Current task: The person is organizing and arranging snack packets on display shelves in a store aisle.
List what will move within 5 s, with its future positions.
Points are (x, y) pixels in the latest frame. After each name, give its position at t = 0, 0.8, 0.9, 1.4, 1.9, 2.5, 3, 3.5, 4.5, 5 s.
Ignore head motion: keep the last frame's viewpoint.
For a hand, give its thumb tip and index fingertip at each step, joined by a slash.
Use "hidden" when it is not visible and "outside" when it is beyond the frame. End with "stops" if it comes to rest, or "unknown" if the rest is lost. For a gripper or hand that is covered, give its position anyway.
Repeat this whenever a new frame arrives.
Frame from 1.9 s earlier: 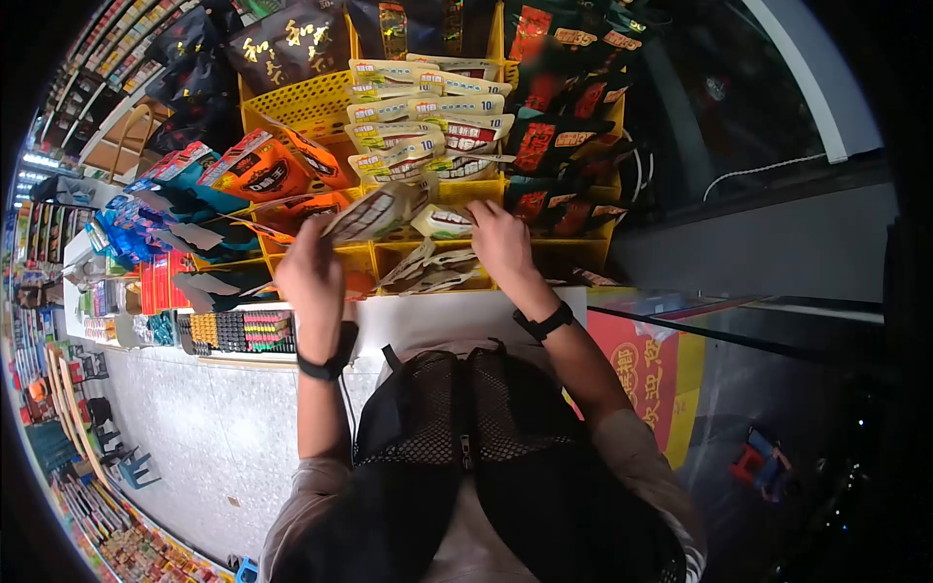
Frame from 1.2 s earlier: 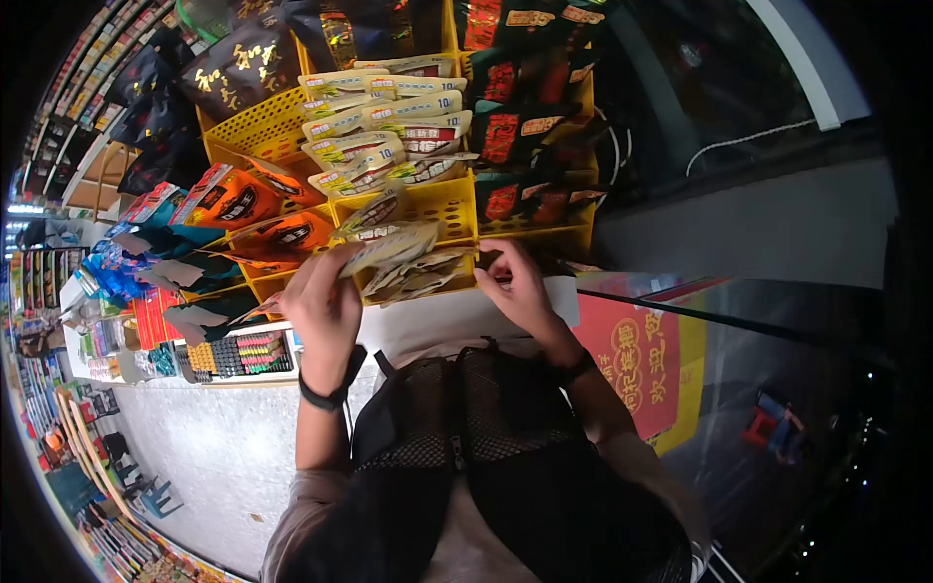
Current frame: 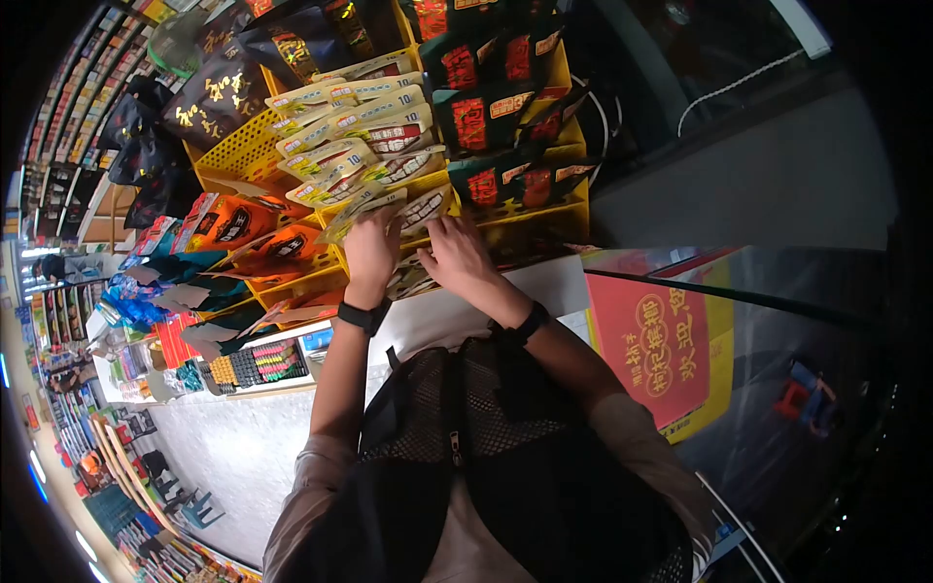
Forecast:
bunch of cream snack packets: (413, 274) (426, 281) (430, 288) (411, 273) (391, 279) (398, 276) (400, 274) (394, 270) (404, 285) (411, 273)
left hand: (396, 220)/(395, 209) (406, 275)/(403, 256) (409, 271)/(405, 253) (384, 308)/(391, 299) (399, 312)/(402, 305) (417, 301)/(416, 292) (388, 299)/(383, 291) (354, 315)/(350, 314) (384, 324)/(388, 303) (420, 295)/(409, 306)
right hand: (425, 245)/(432, 221) (454, 302)/(444, 299) (481, 301)/(466, 297) (486, 260)/(474, 252) (425, 262)/(409, 259) (448, 294)/(434, 283) (450, 278)/(435, 275) (442, 284)/(428, 280) (447, 324)/(453, 274) (431, 304)/(446, 260)

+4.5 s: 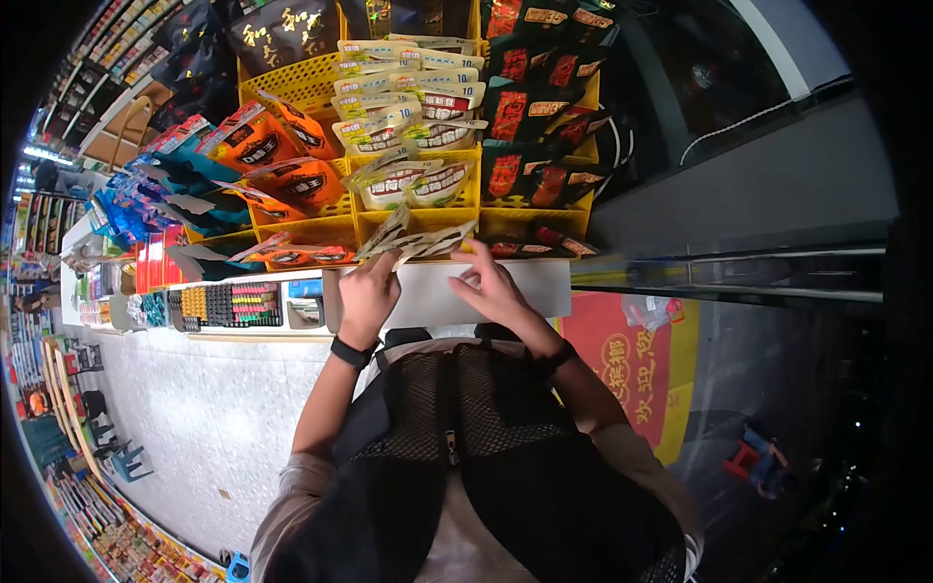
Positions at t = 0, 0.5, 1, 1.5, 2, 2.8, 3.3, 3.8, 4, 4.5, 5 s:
orange snack packet: (284, 252) (284, 252) (284, 252) (284, 249) (253, 290) (277, 239) (282, 246) stops
orange snack packet: (321, 254) (321, 254) (321, 254) (297, 253) (266, 269) (320, 228) stops
left hand: (388, 272)/(398, 251) (422, 261)/(408, 271) (246, 281)/(231, 265) (244, 252)/(243, 249) (204, 302)/(200, 281) (238, 251)/(238, 237) (261, 296)/(248, 291) (306, 330)/(283, 295) (307, 333)/(287, 297) (283, 321)/(266, 293) (287, 320)/(297, 309)
right hand: (448, 286)/(463, 241) (430, 272)/(452, 236) (382, 286)/(377, 257) (297, 256)/(287, 251) (247, 284)/(228, 270) (317, 241)/(312, 239) (300, 306)/(298, 301) (311, 319)/(311, 308) (316, 321)/(315, 312) (299, 308)/(310, 301) (284, 309)/(291, 304)

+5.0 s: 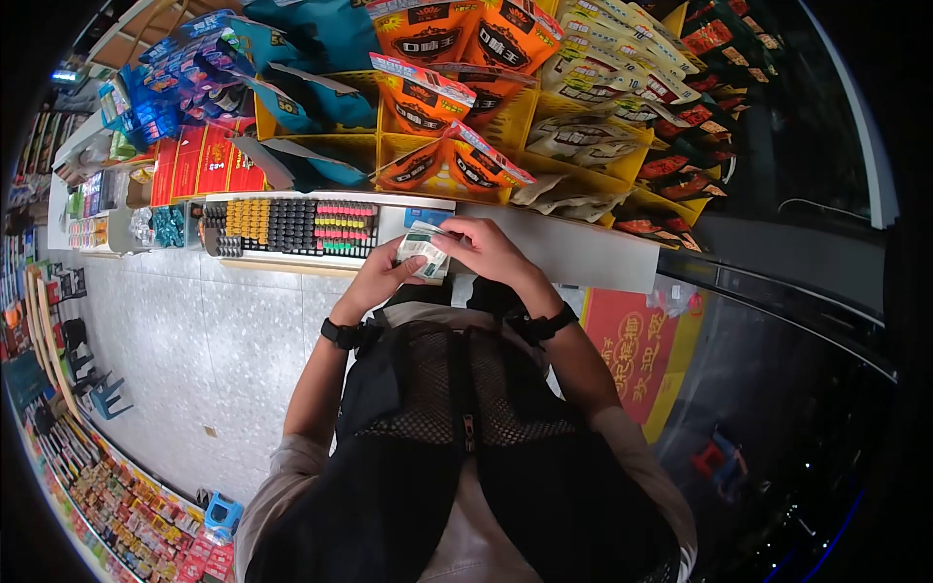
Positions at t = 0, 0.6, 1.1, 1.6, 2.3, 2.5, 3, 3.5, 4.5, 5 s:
stack of white and green sachets: (424, 251) (425, 250) (467, 247) (524, 254) (531, 248) (536, 246) (536, 246) (525, 248) (533, 247) (538, 250)
small white sachet: hidden hidden hidden hidden (507, 240) (477, 257) (423, 240) (425, 243) stops
left hand: (424, 259)/(432, 247) (419, 261)/(423, 243) (450, 243)/(456, 247) (517, 246)/(510, 253) (500, 250)/(491, 249) (458, 261)/(449, 258) (415, 249)/(406, 240) (465, 256)/(458, 252) (520, 239)/(498, 233) (533, 248)/(514, 246)
right hand: (434, 247)/(436, 240) (426, 254)/(430, 244) (472, 249)/(471, 237) (522, 249)/(528, 241) (531, 245)/(546, 226) (504, 258)/(509, 226) (441, 246)/(446, 244) (509, 253)/(519, 246) (531, 256)/(558, 241) (554, 250)/(578, 239)

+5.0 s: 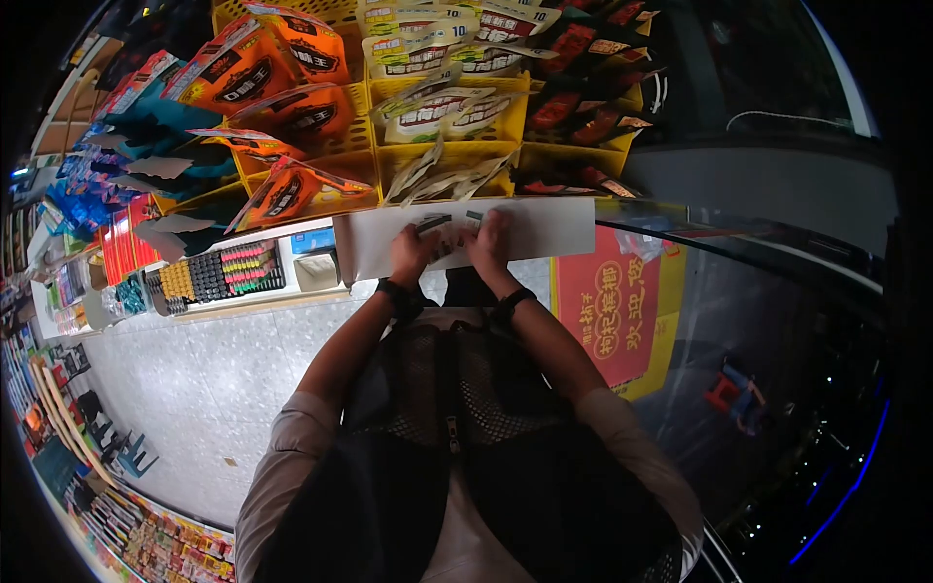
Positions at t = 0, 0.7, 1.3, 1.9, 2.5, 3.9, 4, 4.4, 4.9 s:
stack of white and green sachets: (449, 233) (429, 232) (436, 239) (422, 229) (422, 229) (422, 229) (420, 236) (426, 233) (431, 241)
small white sachet: hidden hidden (425, 230) (423, 249) (310, 280) (318, 270) stops
left hand: (438, 235)/(421, 236) (429, 232)/(420, 235) (424, 245)/(410, 223) (406, 253)/(403, 248) (290, 284)/(286, 261) (277, 282)/(267, 267) (316, 279)/(314, 273) (421, 236)/(404, 229) (417, 233)/(406, 233)
right hand: (464, 230)/(488, 212) (424, 254)/(435, 228) (432, 238)/(440, 209) (427, 248)/(432, 240) (301, 270)/(284, 269) (394, 247)/(400, 233) (422, 243)/(430, 229) (424, 253)/(434, 220) (437, 232)/(445, 224)

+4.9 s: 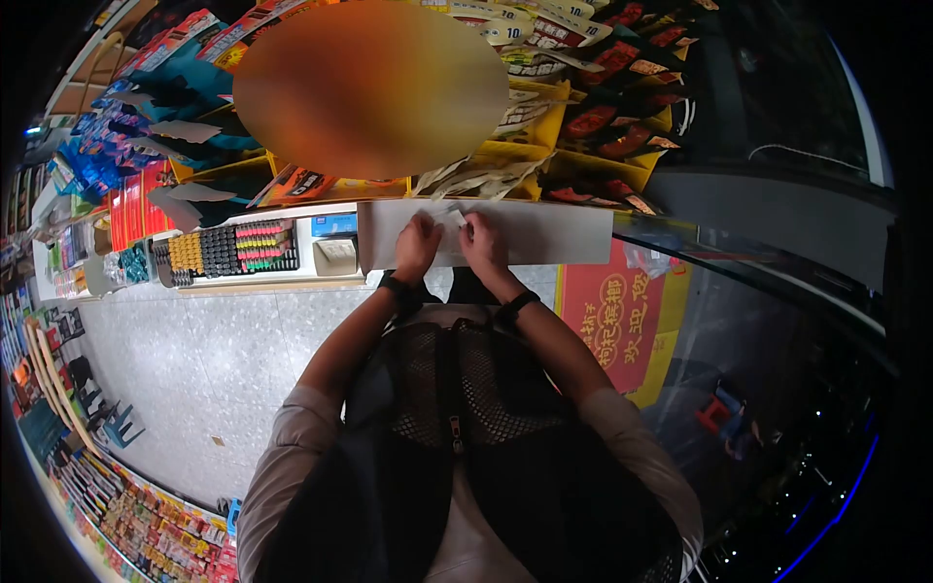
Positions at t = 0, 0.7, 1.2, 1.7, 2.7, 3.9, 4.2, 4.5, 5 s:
small white sachet: (453, 220) (352, 252) (356, 242) (320, 247) (329, 259) (329, 259) (329, 259) hidden hidden
small white sachet: hidden hidden hidden hidden hidden (421, 239) (420, 261) (323, 262) (320, 254)
left hand: (439, 228)/(427, 227) (340, 254)/(344, 244) (337, 246)/(342, 243) (311, 251)/(299, 244) (300, 260)/(269, 245) (424, 249)/(401, 217) (406, 268)/(395, 255) (316, 271)/(307, 265) (310, 258)/(305, 250)
right hand: (459, 229)/(468, 221) (362, 255)/(362, 252) (361, 258)/(364, 247) (331, 247)/(334, 238) (391, 228)/(394, 219) (427, 249)/(430, 238) (431, 265)/(435, 254) (341, 270)/(343, 256) (335, 258)/(342, 253)

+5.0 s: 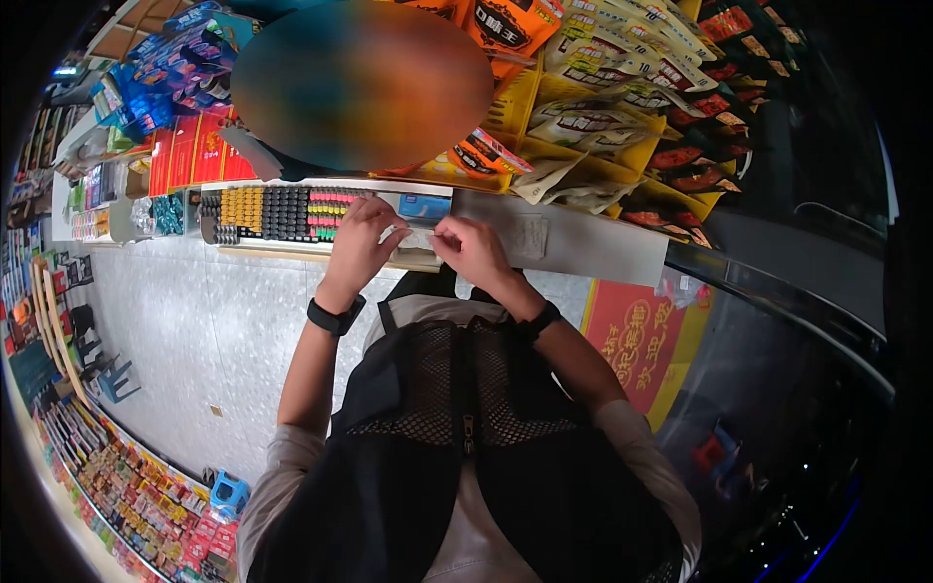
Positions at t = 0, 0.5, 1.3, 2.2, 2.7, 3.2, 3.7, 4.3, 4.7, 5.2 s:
small white sachet: hidden hidden hidden (520, 227) (481, 250) (406, 229) (411, 230) (414, 236) (414, 236) hidden
small white sachet: hidden hidden hidden hidden hidden hidden hidden hidden (541, 230) (426, 235)
left hand: (406, 235)/(401, 226) (410, 242)/(403, 214) (287, 348)/(288, 331) (509, 229)/(505, 207) (474, 266)/(469, 249) (397, 240)/(394, 231) (400, 239)/(395, 224) (520, 266)/(522, 245) (533, 238)/(531, 220) (412, 241)/(403, 231)
right hand: (432, 239)/(440, 235) (423, 246)/(430, 220) (513, 253)/(527, 242) (527, 234)/(538, 221) (502, 251)/(501, 242) (422, 235)/(426, 230) (429, 236)/(432, 230) (534, 246)/(548, 220) (546, 240)/(554, 231) (448, 240)/(453, 230)

